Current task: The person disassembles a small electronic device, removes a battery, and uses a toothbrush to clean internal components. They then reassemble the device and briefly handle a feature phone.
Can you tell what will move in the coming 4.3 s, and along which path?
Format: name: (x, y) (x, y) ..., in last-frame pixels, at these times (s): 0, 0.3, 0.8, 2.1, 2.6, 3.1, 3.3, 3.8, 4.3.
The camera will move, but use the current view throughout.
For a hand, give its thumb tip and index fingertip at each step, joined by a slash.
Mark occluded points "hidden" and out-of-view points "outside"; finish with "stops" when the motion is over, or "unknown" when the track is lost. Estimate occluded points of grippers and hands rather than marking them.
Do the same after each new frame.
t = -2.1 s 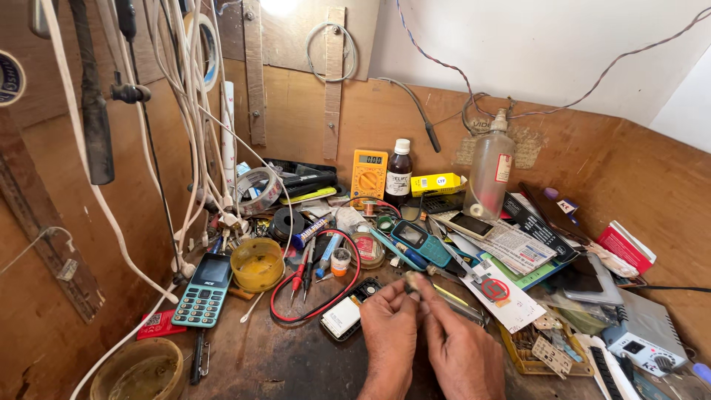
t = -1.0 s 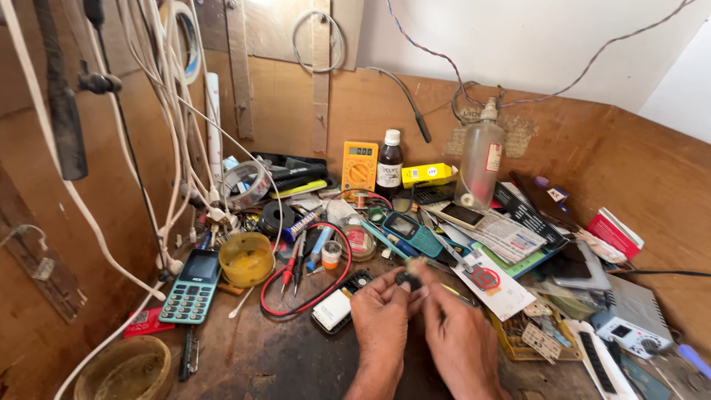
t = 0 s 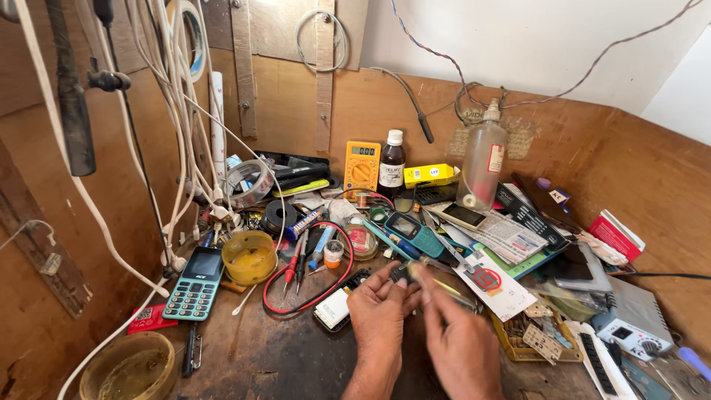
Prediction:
worn green and white toothbrush: (419, 277) (419, 275) (434, 274) (439, 274) (410, 281) (413, 280) (407, 283) (433, 274) (453, 277)
small black electronic component: (402, 276) (405, 276) (416, 278) (419, 280) (401, 284) (404, 283) (399, 287) (417, 283) (411, 281)
left hand: (405, 280)/(400, 262) (407, 281)/(404, 263) (412, 285)/(413, 272) (422, 284)/(413, 258) (414, 286)/(419, 272) (416, 284)/(419, 271) (411, 287)/(419, 276) (415, 288)/(417, 269) (412, 286)/(406, 265)
right hand: (427, 290)/(424, 258) (430, 297)/(425, 265) (435, 296)/(431, 264) (443, 288)/(444, 259) (424, 296)/(421, 264) (426, 301)/(414, 263) (427, 302)/(414, 264) (437, 294)/(434, 265) (453, 287)/(458, 259)

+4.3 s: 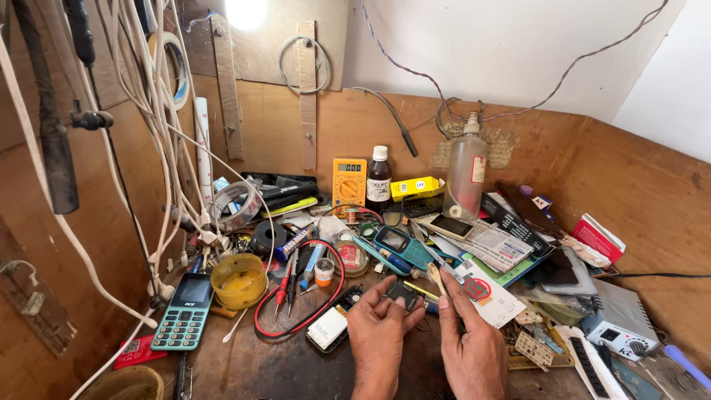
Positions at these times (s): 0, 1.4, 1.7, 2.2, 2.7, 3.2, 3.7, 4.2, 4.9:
worn green and white toothbrush: (441, 289) (494, 171) (483, 169) (513, 192) (462, 249) (454, 261) (450, 218) (442, 228) (438, 228)
small black electronic component: (401, 294) (416, 302) stops
translucent plastic solvent bottle: (465, 177) (465, 177) (460, 171) (475, 177) (429, 219) (400, 206) (368, 229) (368, 242) (350, 243)
bottle nozzle cap: (472, 123) (472, 123) (472, 123) (497, 118) (468, 151) (439, 167) (428, 236) (431, 237) (406, 243)
left hand: (402, 300)/(395, 279) (403, 291)/(402, 270) (407, 295)/(406, 273) (409, 292)/(407, 270) (382, 276)/(359, 258) (411, 238)/(377, 177) (361, 269)/(385, 202) (366, 281)/(380, 214) (340, 279)/(365, 218)
right hand: (441, 299)/(444, 270) (459, 182)/(494, 183) (444, 187)/(479, 189) (474, 191)/(484, 204) (415, 245)/(426, 232) (403, 270)/(419, 239) (419, 229)/(412, 241) (410, 251)/(410, 231) (413, 240)/(407, 259)

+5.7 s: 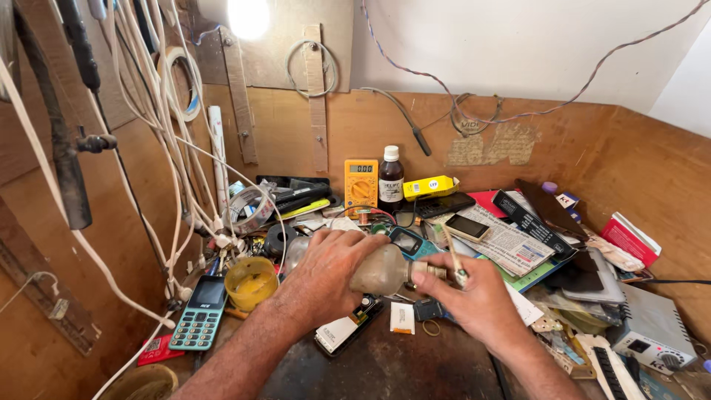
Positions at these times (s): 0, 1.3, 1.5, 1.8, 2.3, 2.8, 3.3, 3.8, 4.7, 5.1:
worn green and white toothbrush: (454, 259) (452, 267) (444, 269) (446, 278) (441, 282) (450, 286) (456, 267) (465, 262) (442, 269) (489, 210)
translucent plastic solvent bottle: (364, 267) (355, 254) (357, 257) (368, 261) (371, 255) (370, 260) (356, 253) (362, 244) (341, 225) (352, 231)
bottle nozzle cap: (429, 273) (442, 289) (442, 289) (442, 289) (442, 289) (442, 289) (442, 289) (442, 289) (439, 288) (452, 225)
left hand: (352, 294)/(386, 241) (356, 284)/(362, 225) (352, 286)/(368, 230) (353, 288)/(386, 236) (354, 273)/(396, 230) (355, 282)/(395, 237) (358, 281)/(369, 225) (370, 281)/(366, 215) (362, 256)/(347, 200) (366, 265)/(348, 201)
right hand: (419, 279)/(420, 268) (476, 283)/(469, 263) (468, 285)/(461, 262) (462, 290)/(451, 268) (456, 295)/(443, 273) (451, 292)/(444, 289) (474, 274)/(464, 268) (484, 263)/(470, 259) (436, 296)/(445, 280) (455, 234)/(458, 222)

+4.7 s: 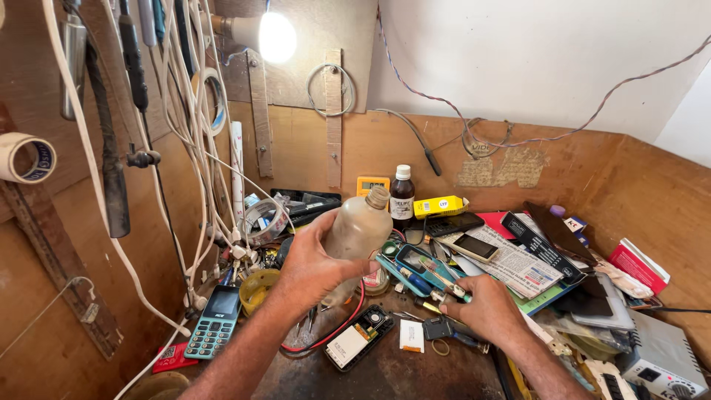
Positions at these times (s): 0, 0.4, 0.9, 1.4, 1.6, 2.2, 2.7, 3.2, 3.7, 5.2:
worn green and white toothbrush: (449, 284) (497, 228) (475, 232) (493, 227) (486, 226) (498, 213) (502, 222) (499, 229) (497, 227) (498, 284)
translucent plastic solvent bottle: (354, 239) (365, 245) (387, 258) (401, 251) (406, 252) (418, 249) (420, 248) (421, 253) (425, 256) (449, 204)
bottle nozzle cap: (447, 303) (463, 242) (458, 247) (466, 241) (461, 245) (473, 241) (473, 243) (480, 243) (476, 251) (464, 162)
left hand: (375, 269)/(360, 215) (377, 279)/(361, 216) (393, 289)/(397, 232) (395, 276)/(409, 226) (404, 273)/(415, 226) (413, 270)/(425, 220) (414, 269)/(428, 222) (416, 274)/(430, 227) (419, 279)/(431, 231) (476, 214)/(435, 195)
right hand: (443, 311)/(451, 296) (464, 251)/(466, 239) (446, 261)/(447, 242) (452, 254)/(450, 229) (463, 239)/(462, 246) (472, 229)/(475, 239) (468, 229)/(468, 244) (467, 245)/(466, 239) (474, 237)/(476, 259) (478, 279)/(488, 275)

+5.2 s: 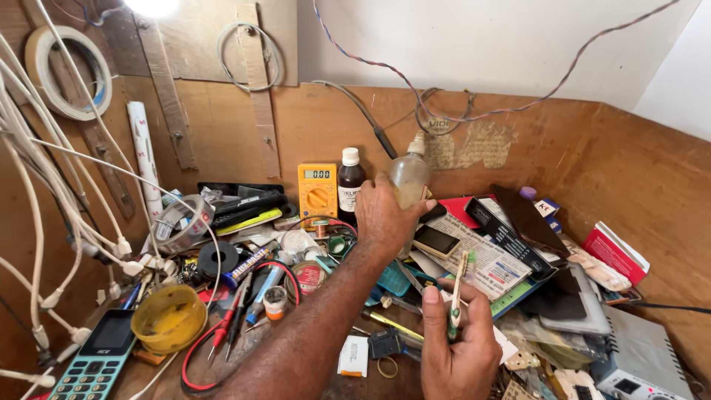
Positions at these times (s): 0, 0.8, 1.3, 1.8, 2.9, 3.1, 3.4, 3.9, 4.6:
worn green and white toothbrush: (457, 298) (411, 281) (432, 282) (439, 297) (381, 287) (366, 295) (385, 292) (365, 300) (382, 296)
small black electronic component: (384, 343) (384, 343) (384, 343) (393, 346) (370, 290) (363, 290) (371, 290) (364, 285) (370, 290)
left hand: (434, 206)/(387, 185) (317, 345)/(301, 303) (367, 370)/(359, 337) (391, 358)/(389, 341) (370, 293)/(383, 280) (368, 293)/(382, 285) (366, 294)/(379, 284) (363, 292)/(376, 274) (362, 293)/(376, 279)
right hand: (432, 293)/(444, 285) (423, 300)/(411, 294) (432, 307)/(440, 300) (434, 310)/(444, 301) (398, 322)/(389, 277) (385, 325)/(378, 287) (398, 321)/(394, 290) (382, 333)/(375, 298) (395, 327)/(391, 294)

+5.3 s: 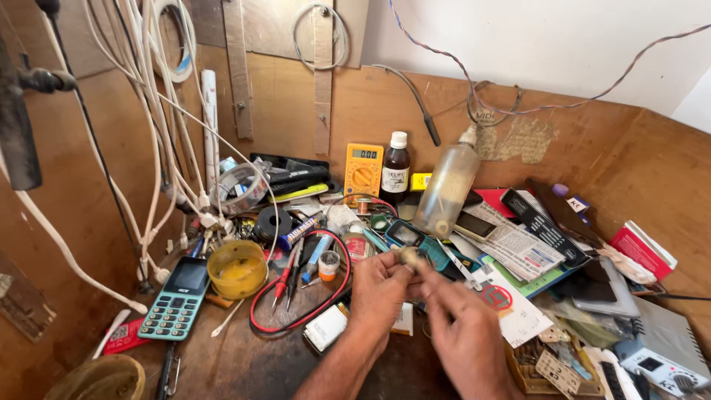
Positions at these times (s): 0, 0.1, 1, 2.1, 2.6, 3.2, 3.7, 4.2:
worn green and white toothbrush: (416, 264) (431, 257) (425, 258) (422, 262) (428, 258) (462, 272) (456, 281) (448, 264)
small black electronic component: (404, 261) (416, 262) (410, 262) (412, 265) (415, 263) (438, 272) (440, 270) (419, 260)
left hand: (414, 263)/(426, 260) (410, 265)/(420, 254) (408, 264)/(420, 256) (410, 263)/(422, 256) (411, 266)/(421, 259) (428, 270)/(434, 268) (437, 271)/(443, 264) (402, 246)/(425, 241)
right hand: (431, 291)/(426, 259) (438, 288)/(436, 257) (434, 289)/(432, 262) (433, 291)/(433, 262) (435, 285)/(433, 257) (446, 283)/(445, 278) (443, 292)/(447, 287) (454, 286)/(456, 255)

